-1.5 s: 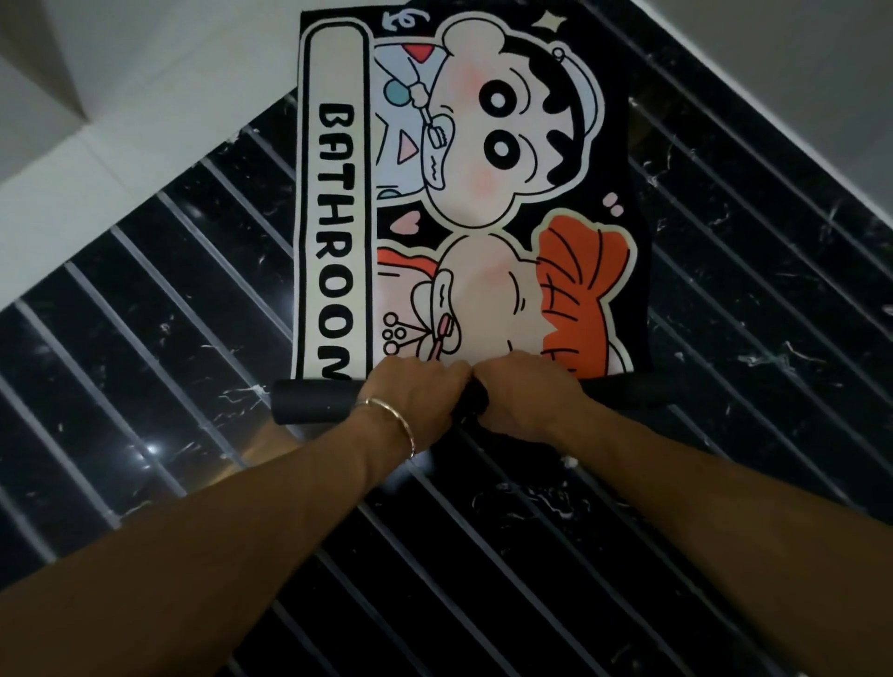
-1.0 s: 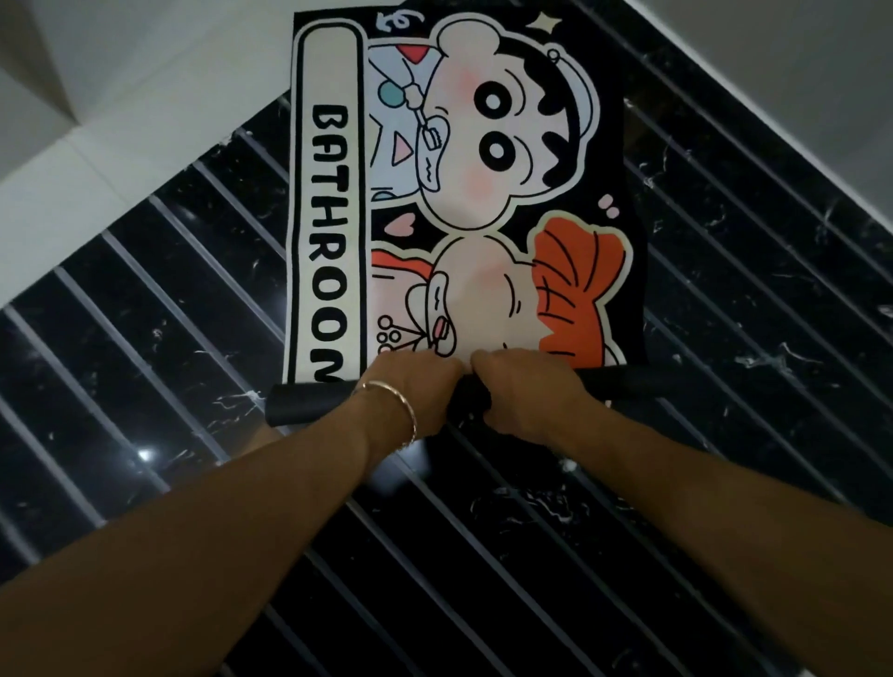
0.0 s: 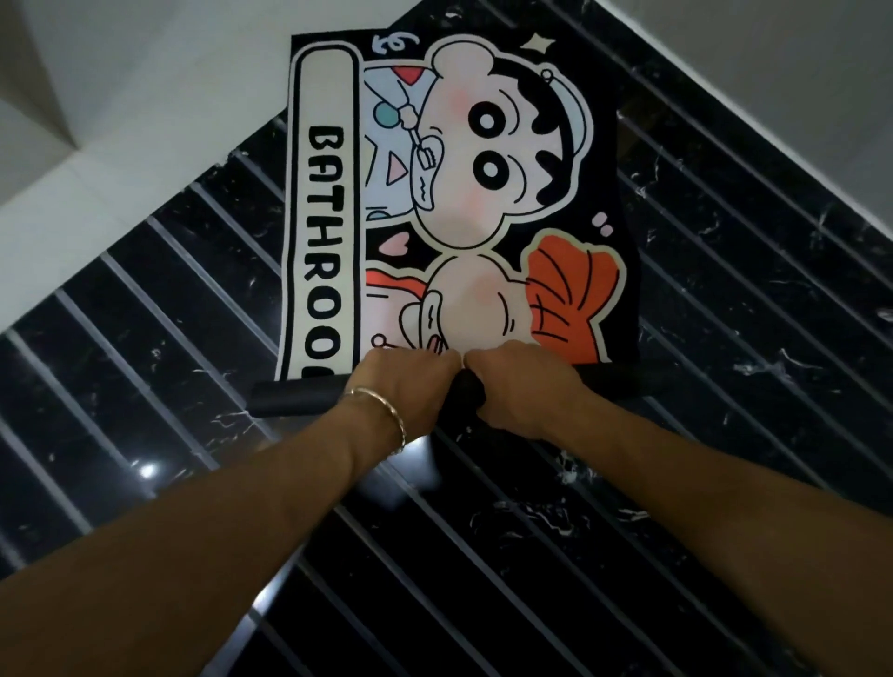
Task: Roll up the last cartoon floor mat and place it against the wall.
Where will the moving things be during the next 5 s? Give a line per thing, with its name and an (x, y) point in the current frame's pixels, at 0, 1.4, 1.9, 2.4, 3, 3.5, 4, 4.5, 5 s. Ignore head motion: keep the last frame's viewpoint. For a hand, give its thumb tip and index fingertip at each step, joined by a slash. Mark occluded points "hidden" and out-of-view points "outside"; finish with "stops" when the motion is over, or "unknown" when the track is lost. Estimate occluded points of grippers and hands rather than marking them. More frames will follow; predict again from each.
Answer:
black cartoon bathroom mat: (458, 226) (463, 228) (462, 231) (464, 228) (471, 236) (470, 247) (476, 256) (467, 265) (474, 283)
left hand: (450, 379)/(451, 361) (441, 382)/(453, 346) (443, 372)/(444, 353) (447, 362)/(450, 329) (446, 378)/(457, 347) (457, 382)/(462, 348) (447, 384)/(460, 343) (461, 381)/(464, 343) (457, 394)/(469, 351)
right hand: (473, 393)/(471, 371) (480, 386)/(470, 353) (476, 384)/(473, 359) (487, 368)/(477, 334) (479, 388)/(478, 357) (486, 386)/(479, 353) (476, 396)/(473, 365) (487, 386)/(484, 343) (485, 404)/(482, 365)

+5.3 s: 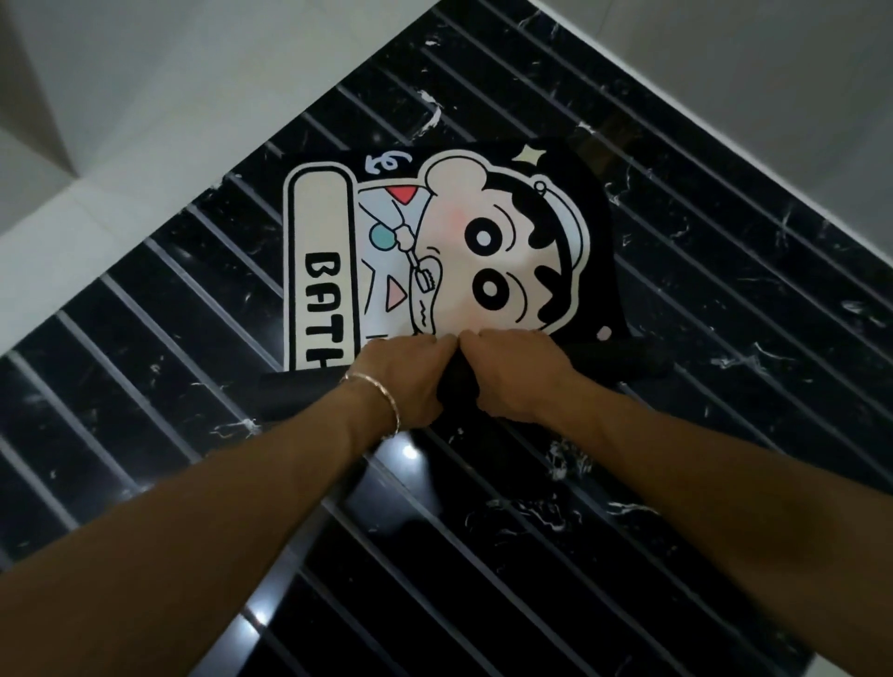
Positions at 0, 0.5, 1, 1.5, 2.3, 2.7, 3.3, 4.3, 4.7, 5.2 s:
black cartoon bathroom mat: (453, 283) (456, 296) (457, 312) (468, 323) (465, 338) (463, 349) (466, 357) (457, 358) (453, 367) (448, 367)
left hand: (450, 388)/(453, 348) (446, 384)/(446, 351) (450, 402)/(456, 360) (446, 395)/(463, 347) (451, 399)/(458, 354) (455, 402)/(454, 356) (448, 394)/(452, 352) (440, 382)/(433, 341) (437, 389)/(435, 343) (432, 383)/(441, 329)
right hand: (476, 384)/(468, 348) (468, 410)/(470, 373) (475, 413)/(470, 368) (480, 427)/(472, 378) (473, 429)/(472, 375) (474, 419)/(472, 366) (480, 428)/(477, 386) (466, 392)/(465, 343) (464, 397)/(461, 344) (461, 407)/(461, 361)

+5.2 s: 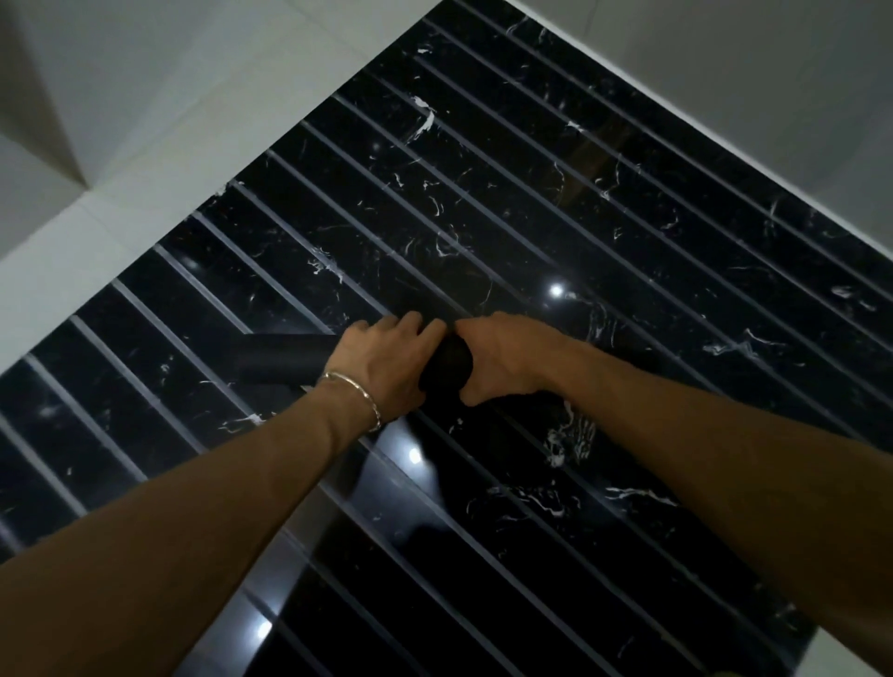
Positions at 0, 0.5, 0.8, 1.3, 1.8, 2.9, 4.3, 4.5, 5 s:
black cartoon bathroom mat: (446, 359) (438, 351) (439, 350) (446, 310) (329, 16) hidden hidden hidden outside
left hand: (431, 374)/(439, 322) (430, 370)/(430, 322) (428, 368)/(438, 315) (386, 279)/(382, 196) outside unknown
right hand: (460, 396)/(459, 352) (451, 381)/(446, 324) (450, 385)/(450, 333) (433, 344)/(438, 333) (267, 79)/outside unknown

